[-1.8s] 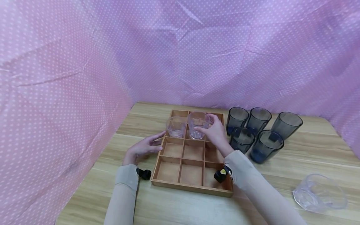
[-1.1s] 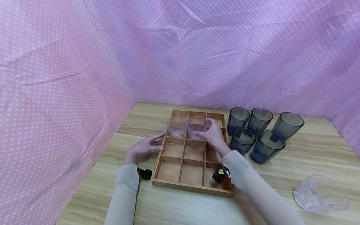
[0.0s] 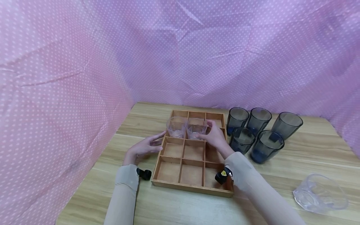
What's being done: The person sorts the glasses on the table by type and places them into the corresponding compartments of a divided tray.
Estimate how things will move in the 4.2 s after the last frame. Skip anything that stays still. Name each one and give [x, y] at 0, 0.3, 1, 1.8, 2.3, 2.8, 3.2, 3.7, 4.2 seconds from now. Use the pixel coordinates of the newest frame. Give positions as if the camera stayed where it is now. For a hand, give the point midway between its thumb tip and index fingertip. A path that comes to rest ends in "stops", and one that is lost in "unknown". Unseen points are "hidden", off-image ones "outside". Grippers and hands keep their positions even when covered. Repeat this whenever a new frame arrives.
right hand: [201, 128] [203, 128] [212, 131] [225, 141] [240, 148] [257, 156] [270, 161] [286, 165] [295, 170]

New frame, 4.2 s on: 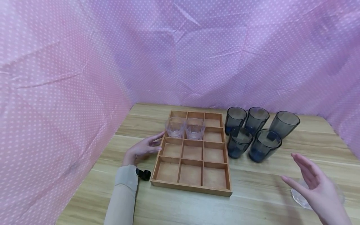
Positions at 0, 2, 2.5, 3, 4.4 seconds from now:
clear faceted glass: [307, 196] [307, 196] [307, 196] [316, 192] [288, 175]

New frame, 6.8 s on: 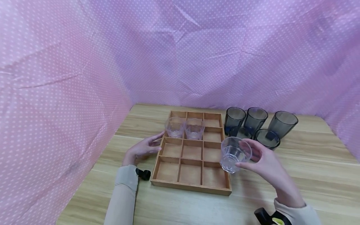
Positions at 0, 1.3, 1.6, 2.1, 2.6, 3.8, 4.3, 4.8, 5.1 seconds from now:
clear faceted glass: [235, 154] [215, 143] [214, 140] [217, 139] [221, 138] [216, 128] stops
tall smoky blue glass: [239, 134] [239, 134] [239, 134] [247, 134] [247, 132] [249, 137] stops
right hand: [238, 152] [218, 141] [216, 138] [220, 136] [224, 136] [219, 124] [219, 127] stops

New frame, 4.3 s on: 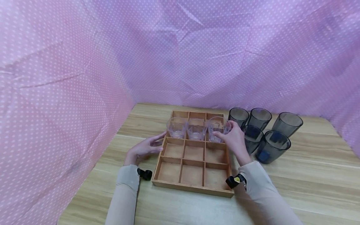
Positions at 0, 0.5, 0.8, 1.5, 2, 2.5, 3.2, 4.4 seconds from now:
right hand: [221, 128] [221, 130] [221, 130] [221, 130] [222, 130] [224, 129] [230, 126] [251, 128]

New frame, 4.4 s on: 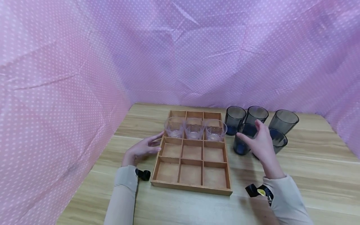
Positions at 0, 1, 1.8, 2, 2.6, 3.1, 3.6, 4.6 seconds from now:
tall smoky blue glass: [245, 138] [245, 138] [245, 138] [245, 143] [245, 142] [246, 141] [244, 139] [210, 136]
right hand: [248, 127] [259, 129] [252, 134] [251, 135] [251, 136] [251, 136] [248, 133] [213, 131]

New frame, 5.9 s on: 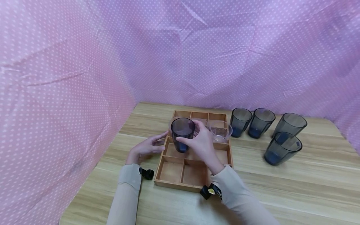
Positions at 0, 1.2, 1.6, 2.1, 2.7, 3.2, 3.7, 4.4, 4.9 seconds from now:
tall smoky blue glass: [182, 134] [177, 141] stops
right hand: [182, 130] [177, 137] [176, 139] [175, 141] [176, 140] [185, 143] [191, 144] [206, 143] [216, 143]

